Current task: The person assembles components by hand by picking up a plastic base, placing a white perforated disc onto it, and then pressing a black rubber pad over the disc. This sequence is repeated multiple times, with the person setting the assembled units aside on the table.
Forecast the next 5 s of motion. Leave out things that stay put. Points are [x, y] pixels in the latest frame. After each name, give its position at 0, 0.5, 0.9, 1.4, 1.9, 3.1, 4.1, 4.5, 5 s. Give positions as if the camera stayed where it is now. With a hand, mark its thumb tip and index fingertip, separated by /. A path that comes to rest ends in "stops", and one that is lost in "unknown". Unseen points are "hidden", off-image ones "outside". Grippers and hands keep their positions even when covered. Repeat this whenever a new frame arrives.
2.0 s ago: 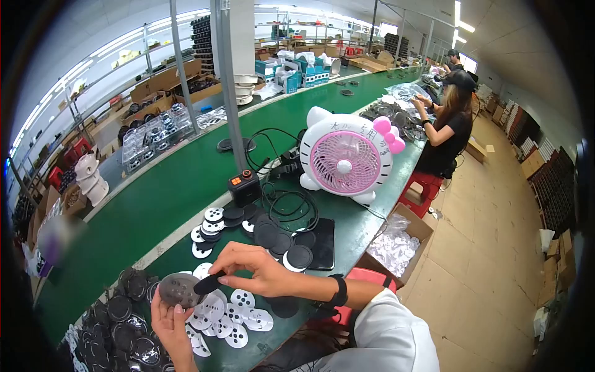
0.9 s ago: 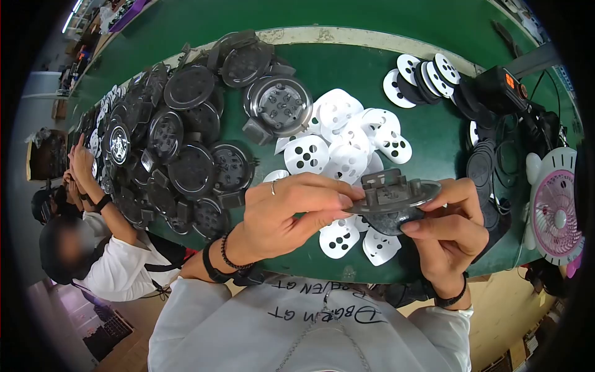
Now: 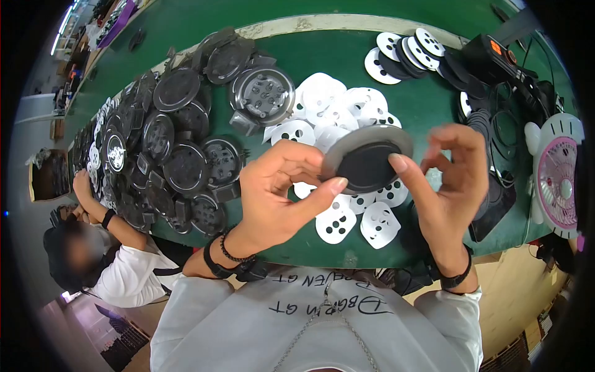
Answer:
smoky translucent plastic base: [263, 95] [263, 95] [263, 95] [263, 95] [263, 95] [263, 95] [355, 114] [388, 136] [410, 170]
round black rubber pad: hidden hidden [381, 73] [380, 157] [355, 165] [410, 144] [408, 182] [390, 197] [409, 197]
white perforated backing disc: hidden hidden [379, 71] [377, 149] [355, 161] [275, 144] hidden hidden hidden
left hand: [338, 186]/[326, 163] outside/[286, 0] [383, 94]/[359, 57] [374, 158]/[385, 109] [359, 163]/[367, 117] [300, 137]/[288, 113] [319, 130]/[320, 85] [344, 164]/[338, 115] [355, 181]/[362, 165]
right hand: [400, 161]/[431, 137] [439, 117]/[445, 102] [460, 114]/[464, 101] [414, 158]/[406, 132] [388, 179]/[385, 149] [439, 177]/[436, 144] [429, 190]/[439, 182] [415, 197]/[413, 204] [416, 206]/[431, 205]

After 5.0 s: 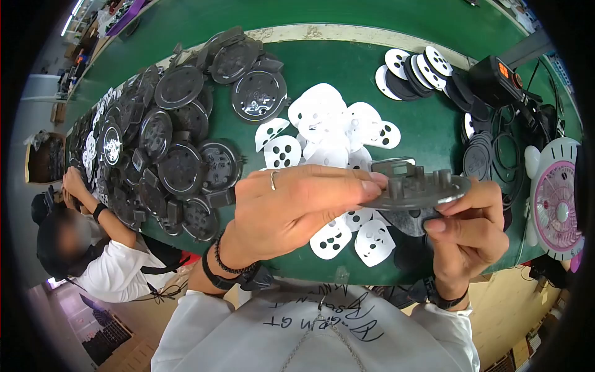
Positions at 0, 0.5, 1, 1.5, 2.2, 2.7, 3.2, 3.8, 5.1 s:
smoky translucent plastic base: [414, 192] [407, 179] [399, 168] [404, 173] outside outside stops
round black rubber pad: [411, 219] [404, 198] [402, 185] [406, 186] outside hidden hidden hidden hidden
round black rubber pad: hidden hidden hidden hidden [488, 136] [485, 158] [414, 200] [364, 196] [385, 184]
white perforated backing disc: hidden hidden hidden hidden [485, 134] [484, 157] [413, 199] [363, 195] [365, 160]
left hand: [356, 199]/[366, 184] [361, 203]/[359, 181] [363, 195]/[356, 170] [366, 197]/[364, 174] [324, 2]/[329, 6] [355, 127]/[355, 90] [388, 197]/[394, 155] [376, 190]/[398, 162] [346, 151]/[354, 144]
right hand: [416, 228]/[432, 228] [413, 207]/[432, 198] [426, 195]/[448, 177] [431, 191]/[475, 186] [485, 146]/[496, 143] [494, 158]/[488, 142] [432, 182]/[438, 179] [401, 208]/[401, 176] [404, 213]/[414, 191]

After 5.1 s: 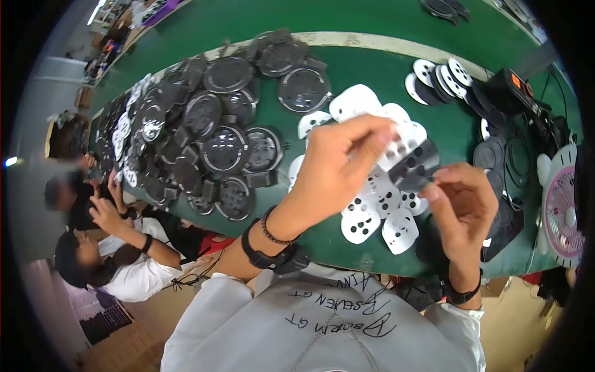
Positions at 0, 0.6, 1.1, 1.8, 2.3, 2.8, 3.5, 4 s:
smoky translucent plastic base: [281, 56] [271, 56] [309, 66] [371, 93] [420, 142] [442, 168] [445, 177] [437, 156]
round black rubber pad: [415, 166] [472, 175] [462, 172] [460, 192] [432, 188] [439, 189] [447, 193] [434, 173]
left hand: [386, 135]/[391, 132] [300, 96]/[275, 75] [303, 78]/[290, 63] [338, 96]/[342, 72] [375, 148]/[376, 122] [396, 183]/[390, 161] [392, 187]/[391, 173] [396, 182]/[391, 156]
right hand: [430, 192]/[439, 171] [469, 183]/[487, 168] [453, 191]/[475, 168] [447, 200]/[470, 188] [437, 207]/[453, 196] [444, 216]/[461, 212] [442, 208]/[460, 206] [448, 192]/[467, 182]

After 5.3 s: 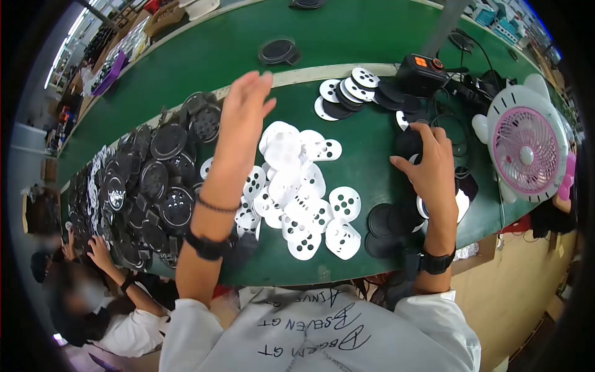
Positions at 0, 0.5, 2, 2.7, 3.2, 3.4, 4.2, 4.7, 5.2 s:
round black rubber pad: [410, 144] [341, 182] [316, 187] [315, 187] [317, 191] [318, 191] [313, 195] stops
white perforated backing disc: hidden [340, 181] [315, 186] [315, 187] [317, 190] [317, 191] [313, 194] stops
left hand: [263, 79]/[263, 76] [340, 193]/[334, 153] [316, 184]/[317, 158] [316, 185]/[317, 159] [317, 187]/[320, 164] [325, 195]/[324, 169] [321, 201]/[322, 167] [322, 200]/[323, 169] [326, 201]/[326, 171]
right hand: [404, 152]/[417, 130] [352, 173]/[352, 161] [345, 193]/[337, 173] [345, 195]/[336, 175] [343, 198]/[335, 177] [344, 197]/[338, 177] [342, 203]/[333, 184] [341, 203]/[332, 183] [342, 202]/[335, 187]

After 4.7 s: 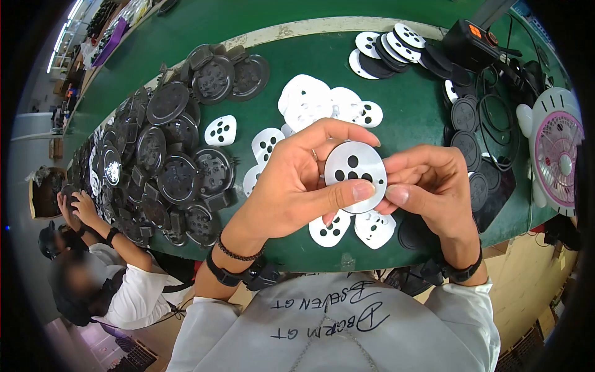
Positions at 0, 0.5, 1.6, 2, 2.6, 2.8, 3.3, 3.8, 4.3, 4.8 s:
smoky translucent plastic base: [213, 79] [213, 79] [213, 79] [211, 72] [291, 92] [316, 102] [370, 142] [382, 158] [377, 149] [371, 99]
round black rubber pad: [356, 178] [359, 178] [384, 172] [446, 157] [413, 210] [390, 189] [372, 184] [388, 179] [377, 154] [382, 98]
left hand: [369, 188]/[369, 142] [371, 188]/[372, 145] [247, 112]/[231, 97] [223, 89]/[207, 70] [273, 117]/[270, 77] [298, 125]/[290, 76] [323, 170]/[317, 148] [337, 182]/[338, 163] [340, 185]/[330, 155] [332, 115]/[318, 103]
right hand: [390, 192]/[381, 162] [390, 190]/[383, 168] [422, 183]/[415, 154] [456, 155]/[459, 128] [423, 191]/[438, 171] [411, 188]/[412, 185] [404, 194]/[413, 194] [408, 187]/[412, 181] [411, 168]/[431, 134] [448, 117]/[451, 100]

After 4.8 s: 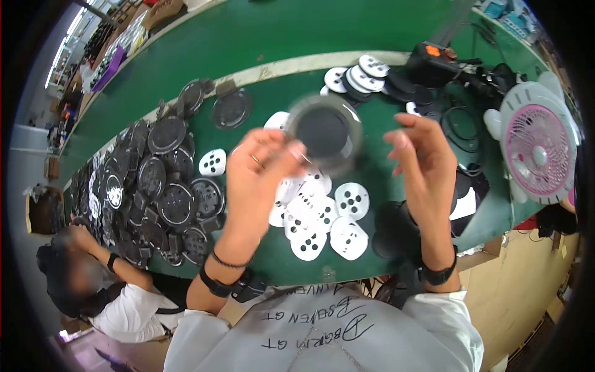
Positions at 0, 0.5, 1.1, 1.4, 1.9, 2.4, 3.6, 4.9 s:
smoky translucent plastic base: [324, 133] [277, 1] [277, 1] hidden hidden hidden hidden hidden
round black rubber pad: [323, 133] outside hidden hidden hidden hidden hidden hidden
round black rubber pad: hidden [421, 120] [318, 174] [316, 177] [316, 180] [341, 181] [323, 207] [261, 212]
white perforated backing disc: hidden [420, 120] [317, 173] [315, 176] [316, 179] [327, 185] hidden hidden
smoky translucent plastic base: [205, 198] [205, 198] [205, 198] [205, 198] [205, 198] [205, 198] [203, 197] [258, 160]
left hand: [298, 148]/[288, 138] [292, 141]/[284, 109] [310, 188]/[309, 141] [312, 190]/[313, 146] [317, 195]/[315, 150] [327, 202]/[328, 181] [213, 226]/[197, 211] [214, 197]/[219, 170]
right hand: [396, 137]/[400, 122] [425, 127]/[429, 113] [349, 184]/[339, 156] [345, 187]/[339, 159] [343, 191]/[339, 165] [340, 201]/[358, 167] [346, 208]/[345, 194] [275, 220]/[283, 202]

